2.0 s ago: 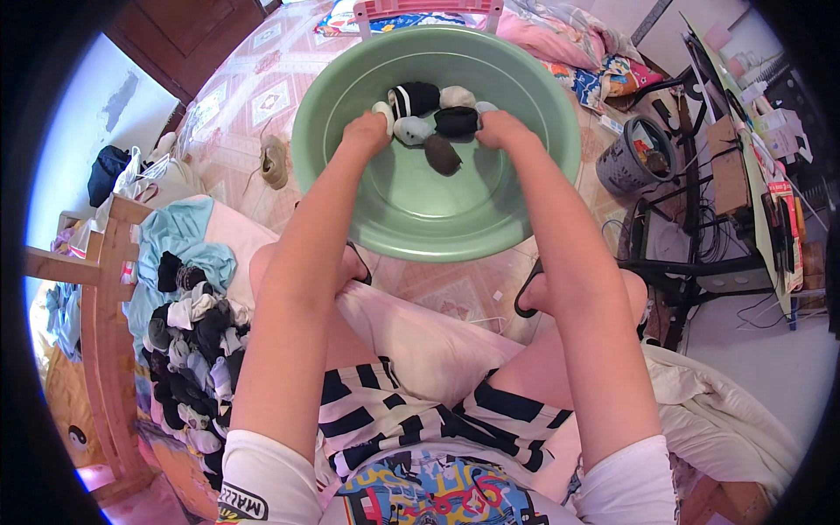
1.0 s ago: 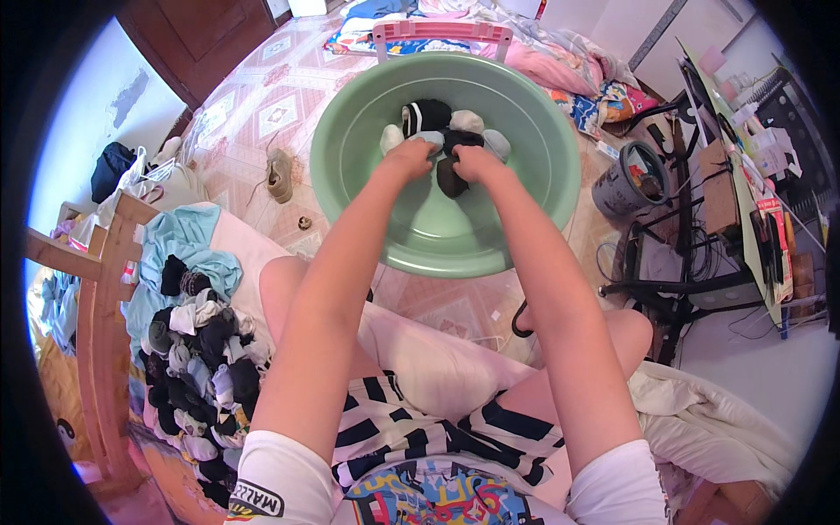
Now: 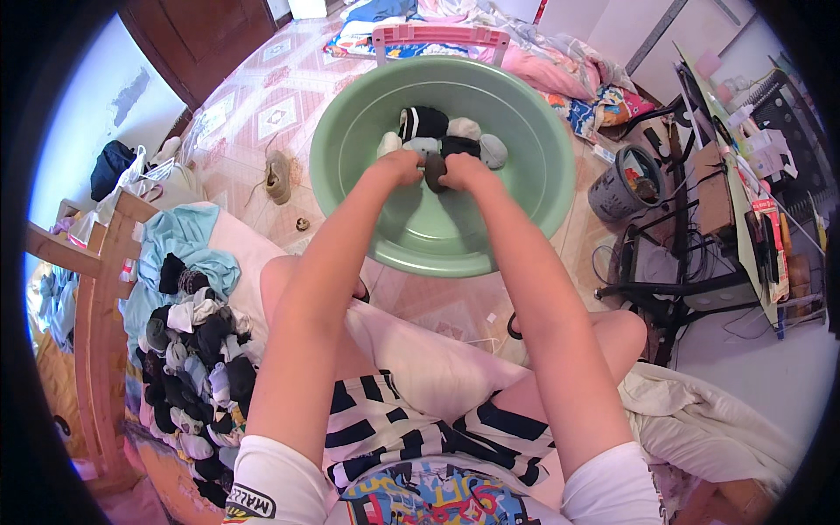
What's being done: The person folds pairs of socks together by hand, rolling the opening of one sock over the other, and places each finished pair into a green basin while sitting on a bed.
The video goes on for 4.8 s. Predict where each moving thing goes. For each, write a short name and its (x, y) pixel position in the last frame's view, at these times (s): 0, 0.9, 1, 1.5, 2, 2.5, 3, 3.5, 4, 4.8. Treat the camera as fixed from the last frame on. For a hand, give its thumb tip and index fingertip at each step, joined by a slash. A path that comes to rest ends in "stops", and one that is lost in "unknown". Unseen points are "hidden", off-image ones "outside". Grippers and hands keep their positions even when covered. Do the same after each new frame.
dark brown rolled sock pair: (436, 171) (395, 188) (385, 190) (390, 197) (391, 180) (381, 179) stops
light grey sock pair with navy toes: (187, 348) (187, 348) (187, 348) (187, 348) (187, 348) (187, 348) (187, 348) (187, 348) (186, 346) (208, 361)
left hand: (418, 178)/(421, 168) (378, 153)/(380, 152) (379, 156)/(381, 154) (381, 193)/(379, 176) (383, 180)/(379, 161) (365, 269)/(364, 260) (363, 308)/(361, 306) (308, 325)/(305, 322) (184, 347)/(165, 346) (199, 398)/(149, 398)
right hand: (443, 185)/(452, 175) (407, 181)/(408, 176) (404, 171)/(405, 167) (408, 207)/(420, 207) (405, 185)/(420, 186) (461, 256)/(457, 248) (391, 333)/(386, 333) (356, 337)/(352, 340) (356, 341)/(351, 342) (344, 348)/(339, 346)

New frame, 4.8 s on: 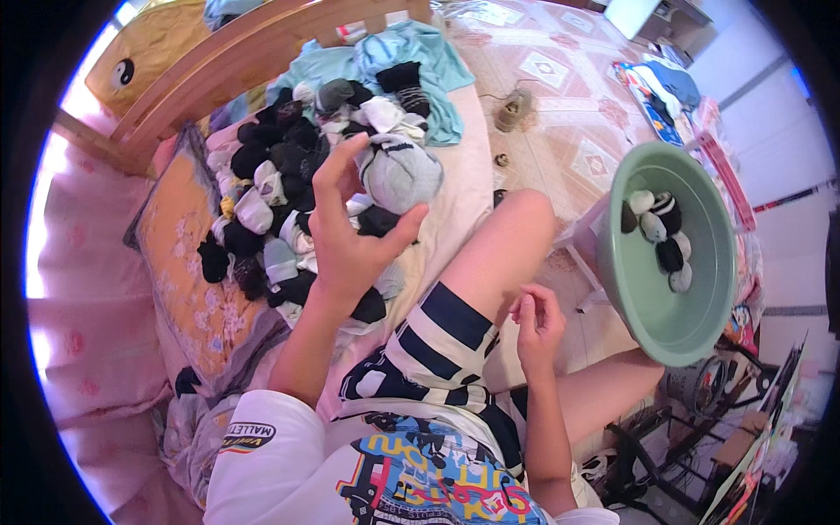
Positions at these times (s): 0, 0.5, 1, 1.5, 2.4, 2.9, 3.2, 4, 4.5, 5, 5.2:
light grey sock pair with navy toes: (400, 176) (573, 319) (589, 334) (582, 324) (579, 313) (581, 309) (580, 320) (590, 333) (597, 333) (637, 376) (635, 373)
left hand: (413, 204)/(356, 138) (547, 288)/(562, 285) (567, 349)/(579, 311) (562, 326)/(570, 309) (559, 281)/(576, 286) (565, 276)/(573, 265) (561, 265)/(566, 260) (573, 296)/(575, 303) (562, 283)/(568, 272) (563, 272)/(566, 267) (565, 275)/(567, 269)
right hand: (527, 296)/(522, 290) (574, 328)/(584, 313) (573, 342)/(589, 329) (580, 337)/(579, 327) (583, 330)/(579, 315) (584, 330)/(581, 325) (609, 344)/(607, 341) (614, 354)/(619, 349) (624, 369)/(629, 365) (631, 379)/(630, 373) (631, 376)/(627, 369)

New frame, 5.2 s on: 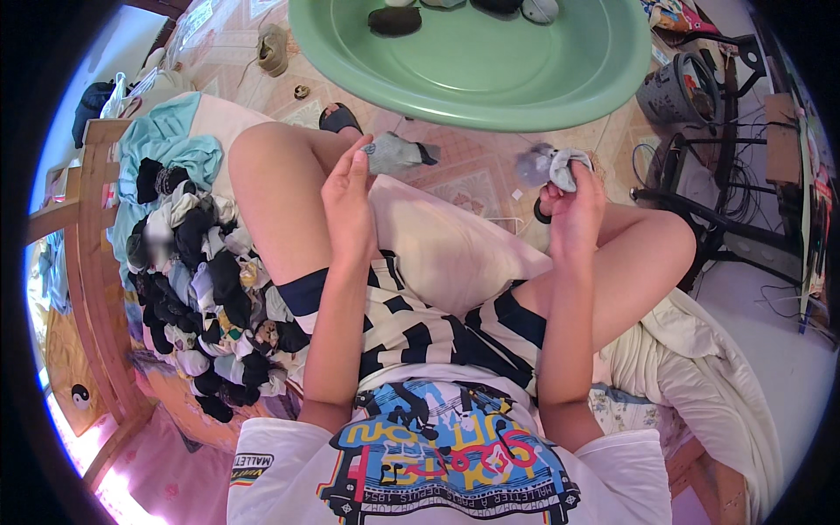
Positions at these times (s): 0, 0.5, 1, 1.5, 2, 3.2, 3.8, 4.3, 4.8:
light grey sock pair with navy toes: (558, 168) (470, 212) (458, 187) (453, 196) (452, 180) (455, 192) (446, 187) (437, 179) (451, 177)
left hand: (366, 151)/(373, 138) (378, 165)/(379, 160) (431, 184)/(413, 165) (446, 197)/(442, 188) (446, 192)/(443, 180) (463, 219)/(458, 188) (442, 196)/(439, 172) (434, 187)/(420, 177) (435, 189)/(412, 163)
right hand: (574, 163)/(560, 159) (538, 176)/(526, 197) (493, 174)/(478, 186) (459, 191)/(460, 197) (466, 186)/(462, 195) (485, 174)/(474, 166) (467, 188)/(465, 169) (449, 195)/(459, 175) (477, 182)/(468, 181)

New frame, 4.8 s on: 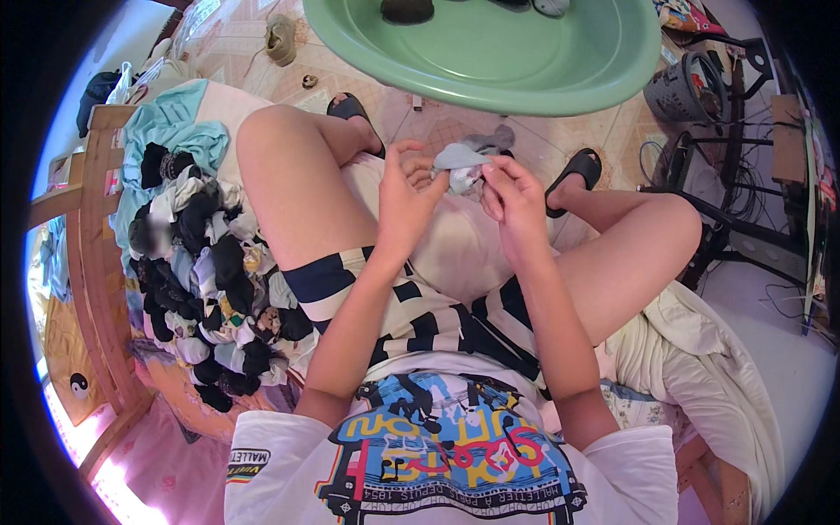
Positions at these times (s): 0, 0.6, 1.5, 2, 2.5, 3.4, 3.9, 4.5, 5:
light grey sock pair with navy toes: (462, 163) (453, 170) (460, 169) (445, 160) (457, 162) stops
left hand: (446, 175)/(422, 149) (421, 159)/(442, 144) (450, 184)/(451, 141) (443, 175)/(425, 151) (446, 176)/(430, 142) (419, 154)/(446, 141) (462, 183)/(446, 150) (453, 178)/(445, 150) (427, 162)/(443, 160)
right hand: (488, 167)/(480, 166) (488, 164)/(476, 167) (483, 170)/(472, 160) (462, 177)/(472, 149) (482, 176)/(490, 160) (501, 154)/(486, 157) (484, 166)/(485, 158) (464, 183)/(468, 165) (456, 183)/(462, 165)

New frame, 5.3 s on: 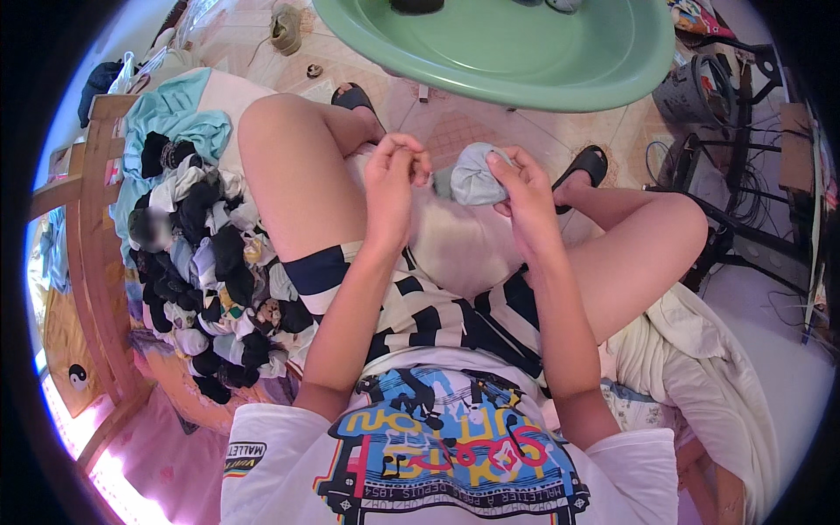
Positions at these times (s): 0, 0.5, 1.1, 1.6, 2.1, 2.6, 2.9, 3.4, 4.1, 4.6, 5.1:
light grey sock pair with navy toes: (476, 175) (482, 161) (478, 166) (469, 162) (460, 156) (480, 160) (472, 161) (475, 173) (457, 186) (448, 168) (463, 158)
left hand: (411, 149)/(424, 149) (471, 184)/(462, 144) (455, 170)/(460, 148) (463, 180)/(452, 139) (455, 175)/(442, 146) (463, 175)/(456, 150) (452, 167)/(450, 135) (444, 159)/(470, 141) (435, 157)/(447, 151) (458, 187)/(443, 148) (457, 171)/(439, 139)
right hand: (481, 161)/(485, 159) (487, 186)/(489, 155) (501, 182)/(496, 145) (487, 172)/(492, 154) (473, 174)/(484, 152) (501, 167)/(512, 147) (496, 167)/(501, 147) (501, 164)/(489, 147) (484, 155)/(453, 157) (460, 181)/(470, 153) (478, 174)/(484, 157)

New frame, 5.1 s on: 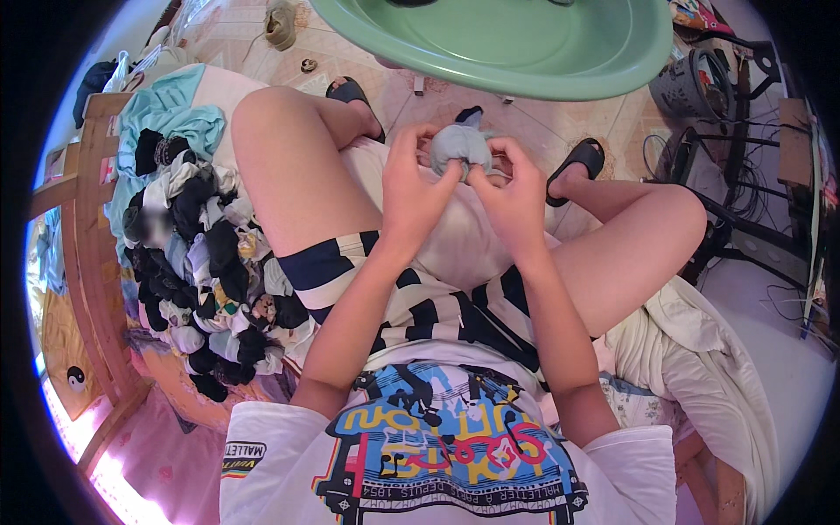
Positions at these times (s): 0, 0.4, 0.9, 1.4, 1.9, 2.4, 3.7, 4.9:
light grey sock pair with navy toes: (461, 148) (463, 151) (470, 151) (488, 164) (471, 153) (459, 158) (455, 157) (433, 174)
left hand: (454, 162)/(436, 130) (463, 171)/(453, 140) (452, 158)/(452, 130) (463, 173)/(471, 147) (459, 156)/(459, 145) (459, 170)/(443, 146) (422, 132)/(460, 132) (403, 133)/(426, 145)
right hand: (475, 165)/(482, 148) (478, 166)/(481, 148) (504, 155)/(486, 138) (512, 145)/(496, 139) (487, 147)/(490, 142) (476, 175)/(479, 151) (484, 160)/(473, 143) (444, 182)/(441, 173)

